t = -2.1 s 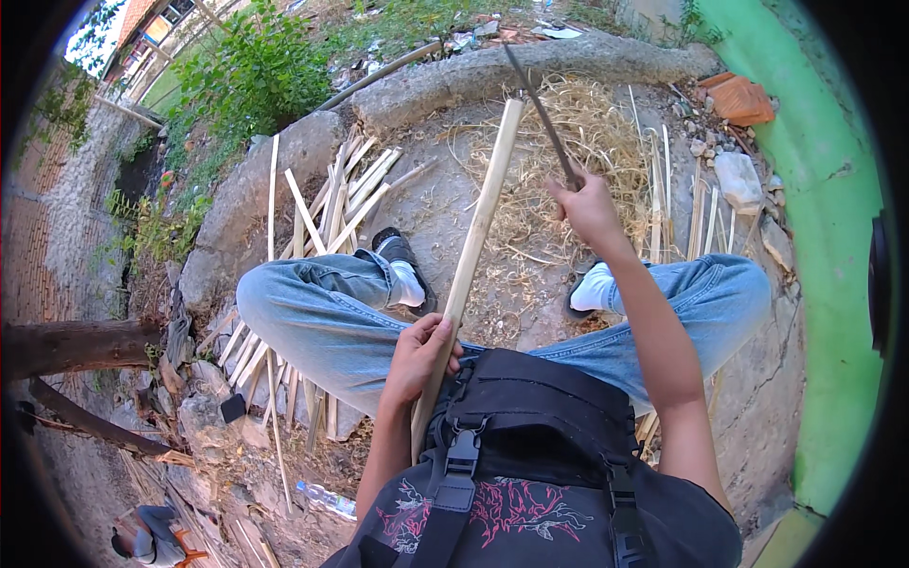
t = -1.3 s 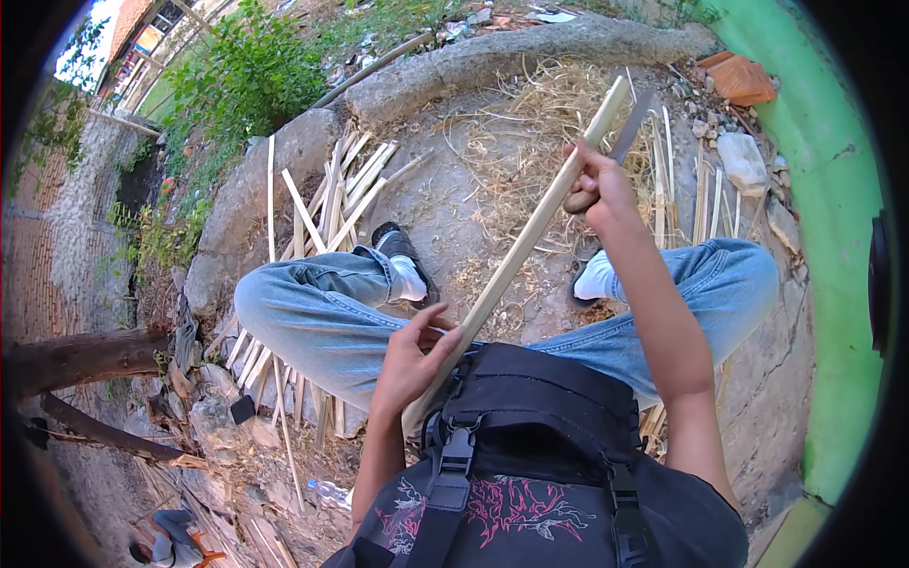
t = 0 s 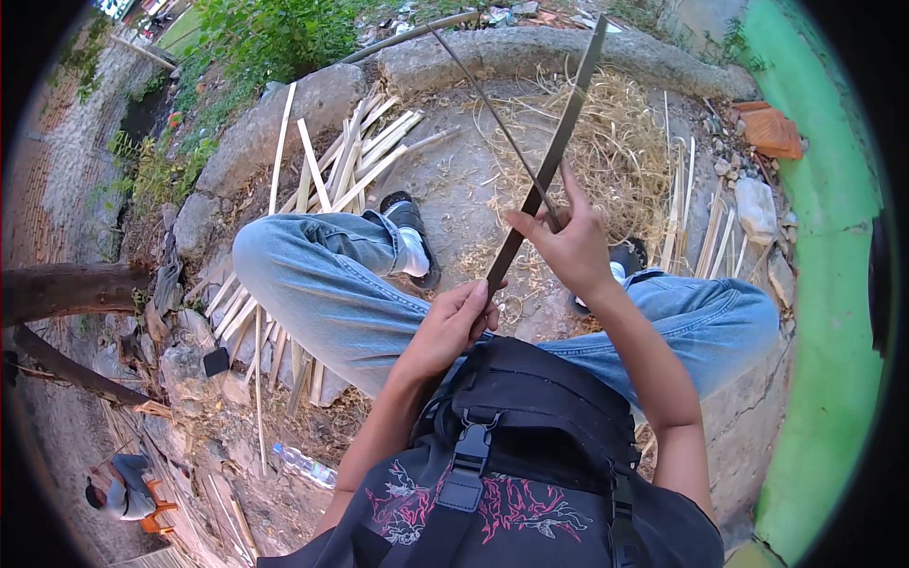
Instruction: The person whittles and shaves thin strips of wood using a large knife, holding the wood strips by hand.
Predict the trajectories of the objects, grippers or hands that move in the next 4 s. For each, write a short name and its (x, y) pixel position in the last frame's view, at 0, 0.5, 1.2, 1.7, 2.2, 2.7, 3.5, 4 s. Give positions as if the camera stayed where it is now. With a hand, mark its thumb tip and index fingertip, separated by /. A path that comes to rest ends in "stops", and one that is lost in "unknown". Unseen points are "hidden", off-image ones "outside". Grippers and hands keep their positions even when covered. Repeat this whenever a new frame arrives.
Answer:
large knife: (506, 133) (642, 87) (442, 230) (635, 160) (597, 123) (666, 137) (460, 184) (538, 130)
long bamboo strip: (520, 233) (543, 241) (503, 210) (521, 171) (308, 67) (433, 237) (462, 242) (510, 245)
left hand: (482, 283)/(503, 282) (482, 329)/(477, 332) (476, 273)/(477, 278) (477, 244)/(477, 256) (398, 69)/(392, 59) (509, 246)/(498, 226) (469, 272)/(461, 273) (510, 274)/(507, 259)
right hand: (520, 211)/(561, 168) (600, 149)/(600, 152) (494, 255)/(481, 232) (621, 152)/(617, 166) (574, 176)/(582, 161) (617, 155)/(656, 148) (512, 234)/(508, 188) (519, 210)/(563, 159)

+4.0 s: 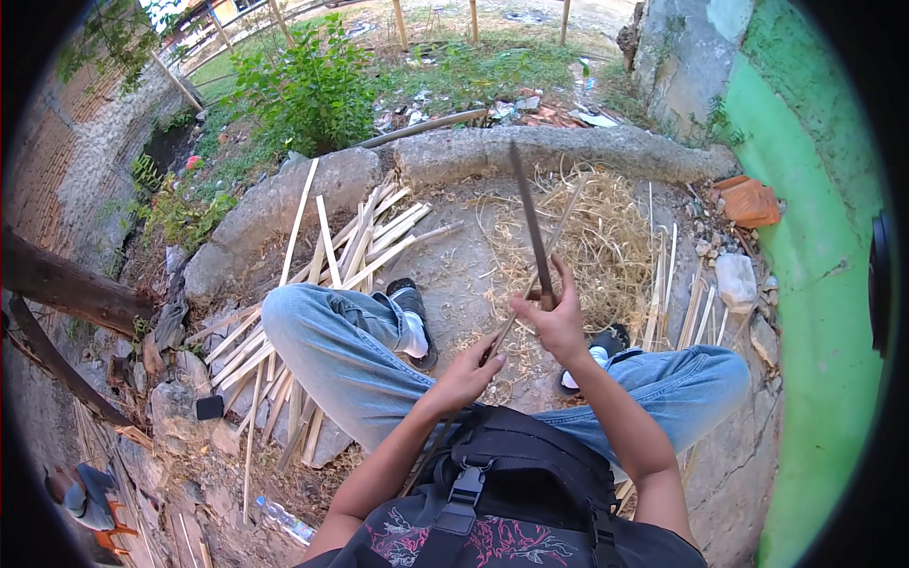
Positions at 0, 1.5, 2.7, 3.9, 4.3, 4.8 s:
large knife: (534, 230) (451, 333) (508, 275) (505, 281) (491, 303) (563, 246)
long bamboo strip: (506, 328) (481, 327) stops
left hand: (505, 353)/(502, 340) (484, 367)/(477, 370) (482, 366)/(476, 366) (480, 369)/(471, 374) stops
right hand: (515, 298)/(554, 254) (485, 352)/(517, 354) (515, 317)/(541, 338) (534, 326)/(538, 326) (544, 315)/(547, 316) (566, 291)/(570, 294)

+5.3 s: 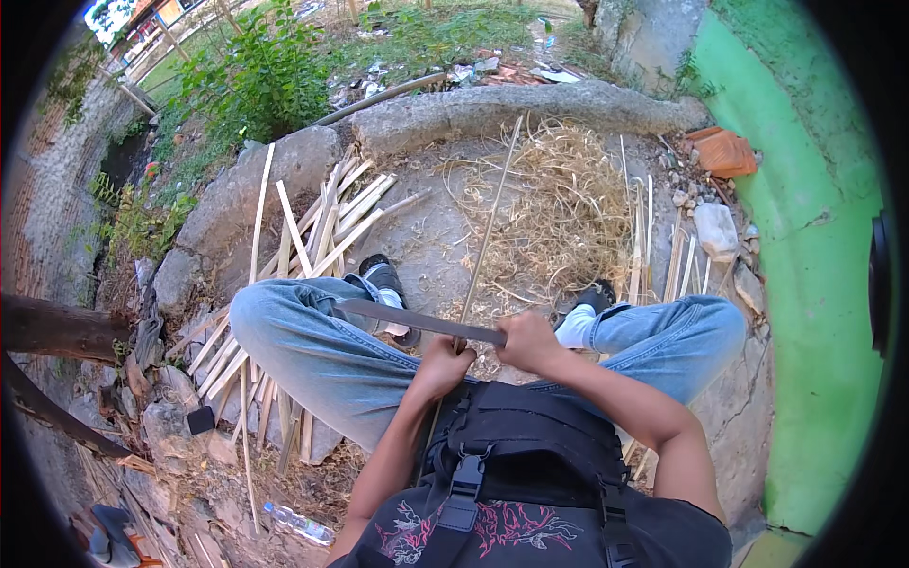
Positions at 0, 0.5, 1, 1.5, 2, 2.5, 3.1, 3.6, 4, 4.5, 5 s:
large knife: (438, 325) (475, 249) (504, 224) (552, 183) (511, 210) (458, 245) (415, 330) (484, 241) (544, 203) (555, 189) (579, 182)
long bamboo strip: (469, 295) (464, 298) (469, 298) (473, 289) (480, 285) (465, 283) (456, 295) (464, 296) (469, 309) (476, 292) (503, 293)
left hand: (471, 350)/(462, 353) (467, 349)/(456, 352) (469, 352)/(456, 358) (477, 343)/(465, 353) (462, 330)/(466, 349) (446, 317)/(456, 343) (443, 315)/(445, 347) (452, 318)/(455, 345) (453, 327)/(458, 356) (454, 316)/(460, 354) (468, 335)/(477, 346)
right hand: (500, 329)/(505, 324) (515, 293)/(518, 294) (527, 271)/(532, 272) (559, 240)/(564, 244) (566, 233)/(569, 237) (510, 287)/(516, 288) (482, 333)/(486, 329) (517, 276)/(521, 278) (554, 249)/(558, 250) (538, 221)/(537, 243) (546, 211)/(543, 224)

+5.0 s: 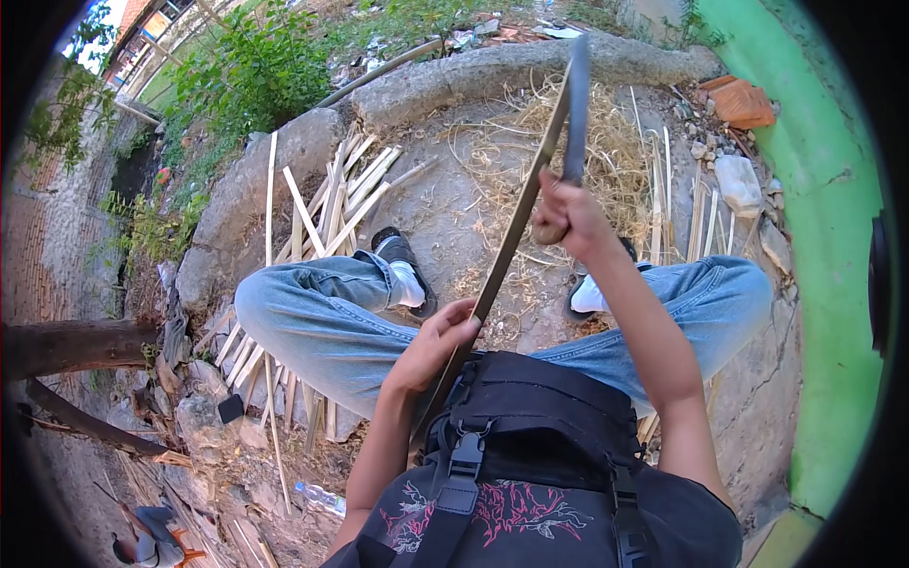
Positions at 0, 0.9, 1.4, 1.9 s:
large knife: (577, 135) (445, 255) (542, 158) (630, 147)
long bamboo strip: (504, 258) (472, 263) (478, 252) (480, 241)
left hand: (469, 305)/(482, 316) (474, 326)/(457, 330) (474, 328)/(457, 332) (461, 351)/(441, 356)
right hand: (543, 168)/(543, 182) (509, 268)/(519, 267) (549, 203)/(555, 213) (601, 158)/(593, 166)

